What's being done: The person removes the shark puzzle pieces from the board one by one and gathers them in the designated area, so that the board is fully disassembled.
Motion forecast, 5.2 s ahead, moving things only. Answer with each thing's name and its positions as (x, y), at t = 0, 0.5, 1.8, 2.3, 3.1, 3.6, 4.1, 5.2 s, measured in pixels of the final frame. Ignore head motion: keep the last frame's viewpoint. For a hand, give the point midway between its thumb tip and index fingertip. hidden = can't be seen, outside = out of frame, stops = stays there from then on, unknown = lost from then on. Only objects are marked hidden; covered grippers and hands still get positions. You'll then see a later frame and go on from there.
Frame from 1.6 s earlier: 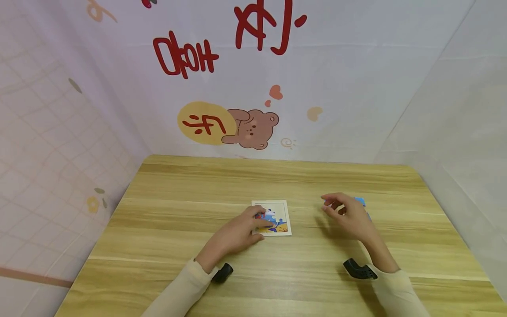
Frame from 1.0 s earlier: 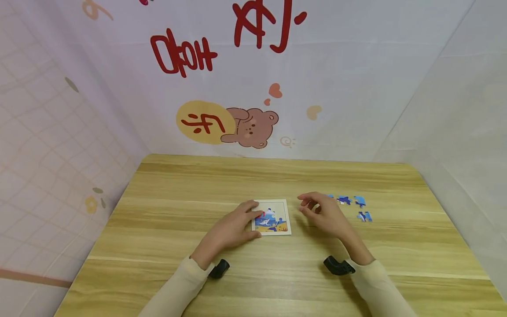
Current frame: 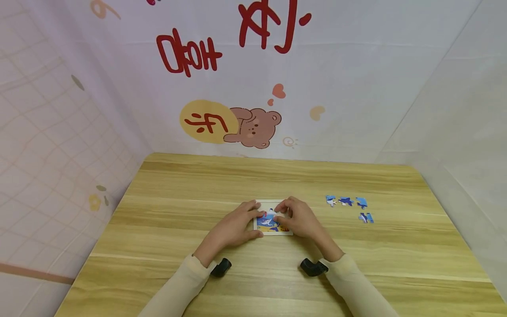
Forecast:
blue and white shark puzzle piece: (271, 216) (273, 214) (298, 209) (327, 207) (350, 214) stops
right hand: (275, 218) (276, 215) (302, 209) (333, 207) (356, 212) (355, 214) (356, 207) (294, 208)

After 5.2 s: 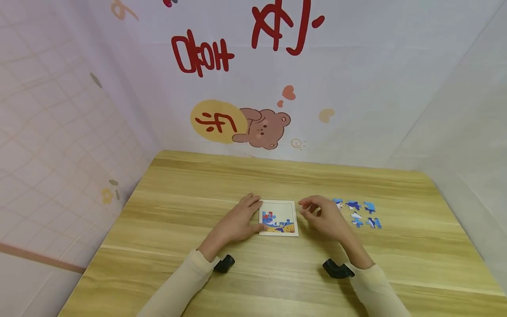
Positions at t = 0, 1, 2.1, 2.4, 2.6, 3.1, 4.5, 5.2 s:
blue and red puzzle piece: (268, 217) (269, 217) (281, 212) (294, 209) (304, 209) (329, 210) (342, 217) (342, 215)
right hand: (301, 210) (271, 219) (286, 213) (300, 210) (309, 210) (335, 212) (346, 216) (338, 208)

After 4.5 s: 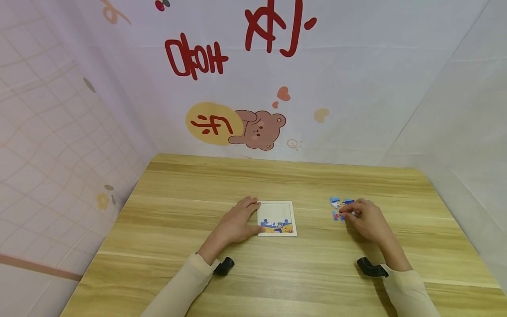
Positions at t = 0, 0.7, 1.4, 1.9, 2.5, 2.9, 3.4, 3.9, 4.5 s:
orange and blue corner puzzle piece: (288, 228) (288, 228) (288, 228) (288, 228) (288, 225) (289, 226) (291, 224) (310, 219) (343, 218)
left hand: (262, 218) (263, 217) (273, 231) stops
right hand: (343, 215) (335, 207) (302, 214) (287, 225) (287, 225) (289, 224) (293, 224) (314, 218) (348, 218)

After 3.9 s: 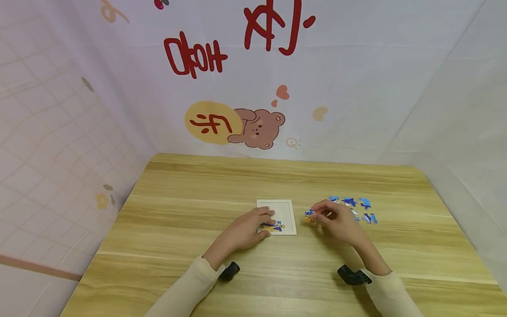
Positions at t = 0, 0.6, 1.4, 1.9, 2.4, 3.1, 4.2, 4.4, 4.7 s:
orange and blue corner puzzle piece: (310, 217) (342, 216) (375, 233) (373, 233) (374, 235) hidden (375, 235) stops
right hand: (314, 216) (348, 216) (380, 230) (379, 233) (379, 232) (351, 218) (283, 223) (280, 226) (280, 227)

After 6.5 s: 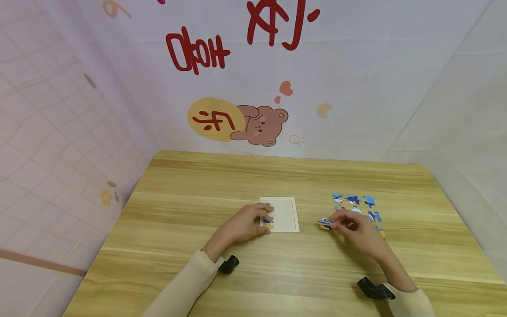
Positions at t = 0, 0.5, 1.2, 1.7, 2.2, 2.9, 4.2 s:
dark blue and yellow edge puzzle piece: (326, 224) (355, 229) (361, 229) stops
right hand: (333, 226) (363, 229) (368, 229) (367, 226) (356, 215) (301, 213) (269, 223)

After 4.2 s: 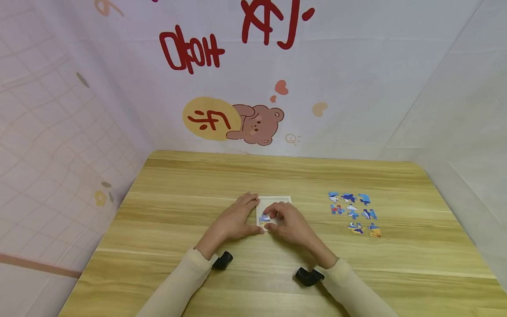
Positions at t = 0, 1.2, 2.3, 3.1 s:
blue and yellow corner puzzle piece: (265, 220) (287, 218) (334, 219) (340, 224)
right hand: (265, 223) (289, 219) (338, 221) (343, 224)

